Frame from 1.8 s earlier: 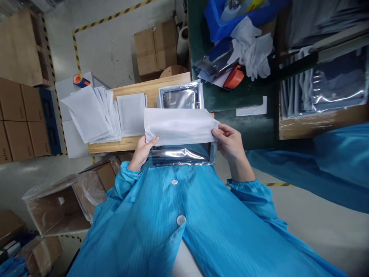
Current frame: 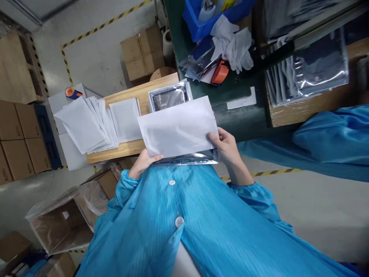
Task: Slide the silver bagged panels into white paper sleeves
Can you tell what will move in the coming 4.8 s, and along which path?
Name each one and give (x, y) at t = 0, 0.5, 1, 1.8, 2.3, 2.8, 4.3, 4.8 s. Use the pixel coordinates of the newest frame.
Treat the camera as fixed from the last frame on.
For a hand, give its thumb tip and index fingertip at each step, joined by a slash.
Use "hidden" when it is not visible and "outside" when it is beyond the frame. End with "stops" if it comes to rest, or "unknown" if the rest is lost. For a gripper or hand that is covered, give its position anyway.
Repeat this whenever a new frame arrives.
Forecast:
silver bagged panel: (182, 143) (210, 121) (197, 133) (170, 99) (164, 104) (167, 123) hidden hidden
white paper sleeve: (179, 129) (185, 110) (175, 133) (158, 80) (162, 99) (163, 128) (123, 122) (123, 122)
silver bagged panel: (170, 99) (170, 99) (170, 99) (170, 99) (170, 99) hidden (174, 117) (175, 116)
left hand: (164, 155)/(161, 147) (173, 156)/(167, 145) (201, 113)/(191, 114) (149, 128)/(143, 127) (167, 140)/(162, 138) unknown
right hand: (210, 133)/(207, 132) (219, 126)/(219, 132) (202, 134)/(208, 141) (184, 107)/(191, 110) (176, 115)/(183, 118) (182, 125)/(180, 124) (184, 107)/(191, 106) (188, 114)/(192, 111)

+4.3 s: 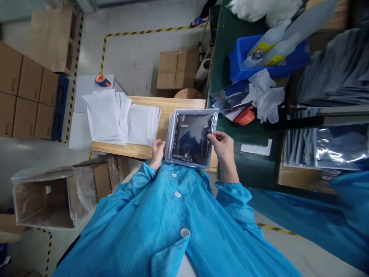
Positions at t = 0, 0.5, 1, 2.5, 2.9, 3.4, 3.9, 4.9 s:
silver bagged panel: (193, 138) (196, 139) (196, 140) (194, 146) (223, 171) (223, 179) (230, 170) (217, 147)
white paper sleeve: hidden hidden (175, 127) (175, 127) (186, 137) (186, 134) (187, 135) (179, 132)
left hand: (165, 138)/(164, 140) (172, 137)/(170, 141) (176, 146)/(174, 143) (171, 141)/(173, 144) (171, 141)/(168, 137) (179, 140)/(178, 129) (183, 143)/(186, 141) (179, 151)/(180, 141)
right hand: (205, 133)/(211, 134) (209, 142)/(212, 140) (206, 146)/(212, 140) (202, 155)/(206, 152) (229, 182)/(229, 182) (225, 193)/(227, 189) (235, 181)/(235, 182) (224, 156)/(226, 155)

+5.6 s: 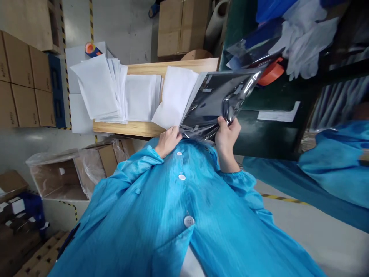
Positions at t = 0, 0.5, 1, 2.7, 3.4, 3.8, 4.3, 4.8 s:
silver bagged panel: (216, 104) (218, 107) hidden hidden (236, 74) (250, 64) (220, 84) (230, 64)
white paper sleeve: (176, 98) (182, 97) (178, 104) hidden (213, 30) (214, 49) (179, 102) (189, 74)
left hand: (179, 134)/(178, 135) (177, 133)/(176, 136) (186, 139)/(183, 140) (169, 84)/(129, 55) (180, 103)/(177, 103) (203, 119)/(197, 119) (210, 71)/(202, 60) (181, 43)/(145, 2)

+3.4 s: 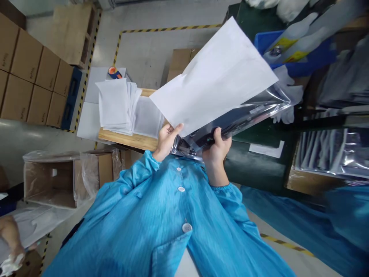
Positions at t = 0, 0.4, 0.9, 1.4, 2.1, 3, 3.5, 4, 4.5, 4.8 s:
silver bagged panel: (231, 112) (241, 106) (218, 117) (226, 104) (236, 101) (208, 115) (216, 93) (207, 96) (201, 97) (190, 102)
white paper sleeve: (214, 79) (214, 91) (186, 124) (195, 105) (219, 86) (191, 118) (210, 77) (201, 88) (195, 90) (183, 99)
left hand: (185, 125)/(182, 124) (203, 141)/(197, 140) (210, 108)/(206, 99) (193, 87)/(172, 59) (201, 138)/(193, 135) (213, 81)/(203, 80) (173, 110)/(153, 95) (183, 124)/(178, 123) (181, 125)/(177, 120) (184, 126)/(179, 120)
right hand: (218, 127)/(221, 121) (221, 127)/(220, 127) (210, 138)/(215, 137) (210, 125)/(215, 130) (213, 119)/(218, 120) (206, 131)/(204, 126) (206, 113)/(210, 108) (200, 117)/(201, 119) (197, 118)/(200, 118) (198, 115)/(202, 110)

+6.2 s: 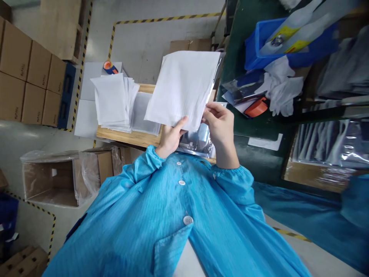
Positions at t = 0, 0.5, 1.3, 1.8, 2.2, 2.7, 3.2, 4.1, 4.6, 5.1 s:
silver bagged panel: (187, 91) (181, 86) (182, 115) hidden hidden hidden hidden hidden hidden hidden
white paper sleeve: (182, 89) (173, 84) (168, 108) (166, 110) (146, 110) (152, 109) stops
silver bagged panel: (201, 134) (201, 134) (201, 134) (201, 134) (198, 127) (199, 127) (199, 126) (236, 133) (239, 137) (244, 140)
left hand: (188, 114)/(185, 111) (184, 115)/(182, 111) (176, 141)/(176, 140) (173, 145)/(168, 135) (158, 123)/(155, 122) (155, 128)/(155, 132) (169, 130)/(166, 131) (144, 114)/(137, 110) (147, 116)/(138, 113) (154, 114)/(144, 107)
right hand: (200, 108)/(203, 105) (193, 122)/(194, 128) (192, 108)/(189, 115) (195, 101)/(198, 101) (218, 120)/(221, 115) (213, 129)/(218, 128) (217, 126)/(219, 130) (241, 144)/(246, 147) (244, 148)/(245, 151) (251, 151)/(251, 155)

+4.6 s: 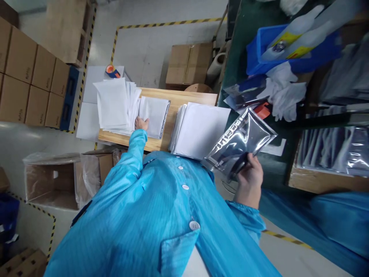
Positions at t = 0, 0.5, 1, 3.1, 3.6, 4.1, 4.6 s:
silver bagged panel: (241, 143) (246, 147) (266, 160) (258, 152) (250, 148) (269, 119) (267, 116)
white paper sleeve: (201, 131) (201, 131) (202, 128) (199, 141) (198, 143) (252, 69) (252, 74)
left hand: (148, 120)/(139, 116) (155, 118)/(146, 111) (212, 140)/(217, 134) (228, 120)/(225, 111) (228, 113)/(218, 113) (203, 112)/(173, 95) (209, 135)/(202, 146)
right hand: (246, 154)/(248, 157) (253, 157)/(254, 160) (272, 169)/(273, 170) (252, 155)/(257, 160) (243, 155)/(248, 155) (252, 132)/(247, 130) (257, 127)/(246, 119)

